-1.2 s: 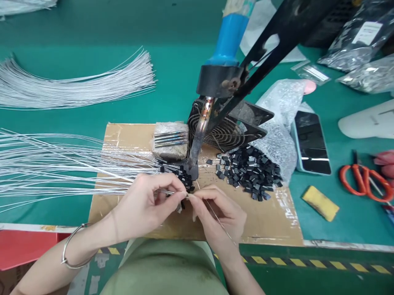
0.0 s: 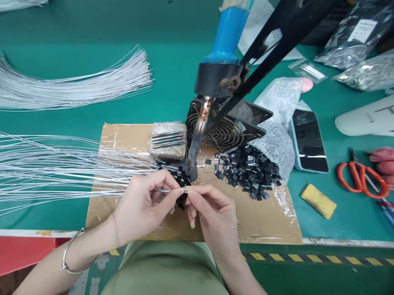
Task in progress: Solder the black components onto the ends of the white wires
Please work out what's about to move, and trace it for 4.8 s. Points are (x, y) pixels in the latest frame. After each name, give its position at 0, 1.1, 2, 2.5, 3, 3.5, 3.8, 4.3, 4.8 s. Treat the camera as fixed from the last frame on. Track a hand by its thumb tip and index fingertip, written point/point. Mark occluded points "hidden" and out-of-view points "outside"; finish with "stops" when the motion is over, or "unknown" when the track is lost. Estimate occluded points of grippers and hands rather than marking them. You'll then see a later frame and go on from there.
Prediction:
thin solder wire: (215, 210) (217, 202) (217, 202) (216, 203) (215, 208) (215, 209) (215, 204) stops

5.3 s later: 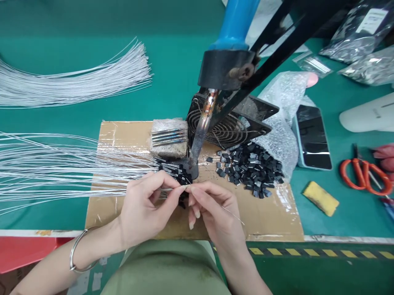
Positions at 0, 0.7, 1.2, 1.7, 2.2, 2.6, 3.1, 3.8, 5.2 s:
thin solder wire: (219, 204) (223, 209) (219, 205) (218, 201) (218, 198) (243, 208) (245, 206) (228, 208) (230, 218)
small black component: (209, 159) (209, 159) (209, 159) (209, 159) (209, 159) (210, 159) (215, 165) (191, 182) (192, 175)
left hand: (178, 188)/(178, 197) (181, 189)/(179, 199) (179, 186)/(178, 196) (178, 186)/(180, 196) (178, 185)/(179, 193) (180, 185)/(180, 188) (178, 185)/(182, 189) (183, 185)/(184, 193) (184, 176)/(182, 183)
right hand: (193, 189)/(187, 192) (193, 190)/(189, 195) (194, 188)/(189, 191) (194, 189)/(190, 192) (202, 187)/(188, 188) (212, 163)/(212, 159) (215, 166)/(213, 168) (195, 180)/(192, 183) (208, 190)/(210, 203)

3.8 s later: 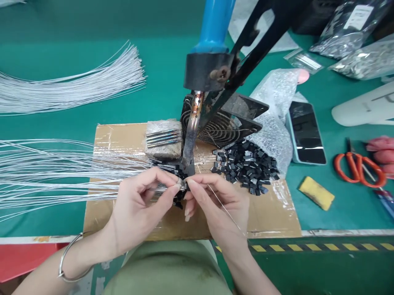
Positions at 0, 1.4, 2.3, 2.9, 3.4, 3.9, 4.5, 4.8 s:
thin solder wire: (223, 206) (225, 216) (226, 211) (225, 211) (225, 213) stops
few white wires: (92, 187) (94, 181) (96, 172) (94, 171) stops
small black component: (186, 183) (187, 175) (187, 171) stops
left hand: (178, 186)/(179, 194) (179, 177)/(177, 183) (180, 168)/(179, 174) stops
right hand: (190, 181)/(187, 183) (203, 190)/(206, 203) (200, 188)/(206, 201) (200, 187)/(206, 201) (200, 187)/(205, 200) stops

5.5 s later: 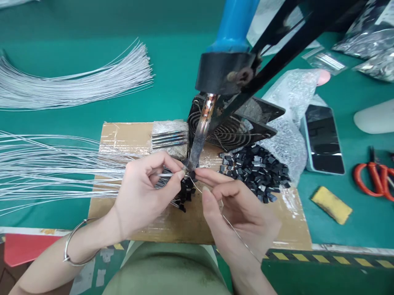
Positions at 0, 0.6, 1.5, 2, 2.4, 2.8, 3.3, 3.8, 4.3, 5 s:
thin solder wire: (227, 220) (226, 219) (225, 219) (223, 221) (223, 222) (224, 222) (223, 223) (223, 223) (222, 222) (267, 216)
small black component: (192, 175) (192, 175) (191, 175) (192, 176) (192, 175) (192, 175) (192, 177) (191, 177) (191, 177) (181, 178)
left hand: (184, 173)/(183, 179) (184, 174)/(184, 180) (185, 176)/(184, 181) (185, 176)/(185, 181) (185, 176)/(184, 182) (184, 176)/(184, 181) (184, 176)/(184, 182) (184, 176)/(184, 182) (182, 177)/(183, 183) (169, 178)/(174, 184)
right hand: (203, 190)/(207, 204) (202, 192)/(207, 205) (201, 190)/(205, 203) (198, 192)/(202, 202) (198, 193)/(202, 202) (198, 193)/(202, 202) (198, 192)/(202, 201) (198, 191)/(200, 199) (197, 191)/(200, 198) (242, 177)/(243, 187)

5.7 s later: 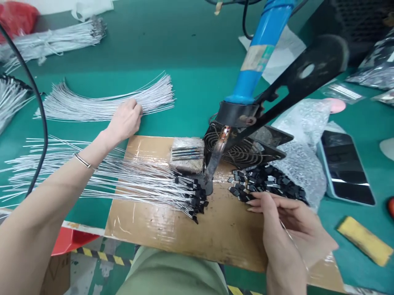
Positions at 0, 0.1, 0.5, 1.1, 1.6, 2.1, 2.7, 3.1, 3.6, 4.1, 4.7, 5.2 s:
thin solder wire: (288, 234) (288, 233) (288, 234) (296, 238) (289, 243) (265, 239) (235, 232) (233, 233) (241, 230) (237, 232) (233, 225) (233, 222)
few white wires: hidden hidden (98, 109) (114, 157) (101, 117) (100, 151) (121, 185) (118, 185) (122, 186) stops
left hand: (140, 116)/(142, 117) (140, 117)/(142, 118) (132, 107)/(136, 104) (136, 169)/(130, 175) (138, 104)/(136, 108) (133, 154)/(130, 160) (148, 192)/(147, 199) (161, 200)/(163, 202) (192, 204)/(189, 215) (195, 200)/(191, 212) (194, 201)/(191, 212) (195, 202)/(191, 215)
right hand: (262, 192)/(264, 203) (262, 191)/(264, 202) (259, 191)/(261, 202) (287, 200)/(266, 206) (267, 198)/(252, 206) (269, 209)/(243, 212) (200, 204)/(202, 214) (200, 206)/(202, 219) (218, 203)/(213, 211) (212, 203)/(200, 202) (203, 205)/(199, 205) (205, 205)/(200, 210)

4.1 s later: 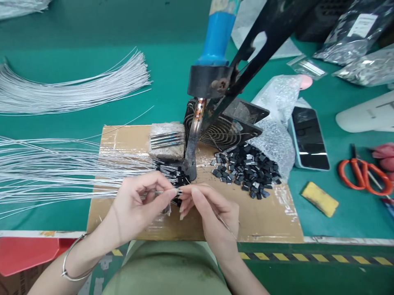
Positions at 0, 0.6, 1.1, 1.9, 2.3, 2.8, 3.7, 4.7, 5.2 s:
thin solder wire: (217, 215) (214, 208) (214, 205) (215, 206) (215, 206) (215, 207) (217, 207) (248, 219) (249, 206)
left hand: (176, 190)/(173, 202) (175, 190)/(174, 202) (177, 192)/(174, 205) (175, 189)/(176, 198) (177, 188)/(177, 195) (176, 189)/(175, 195) (175, 189)/(178, 198) (172, 186)/(175, 189) (173, 187)/(175, 192)
right hand: (193, 190)/(181, 191) (185, 193)/(181, 194) (186, 193)/(182, 199) (188, 189)/(183, 194) (190, 187)/(183, 191) (184, 190)/(181, 191) (188, 190)/(183, 192) (216, 172)/(215, 172) (214, 179)/(216, 177)

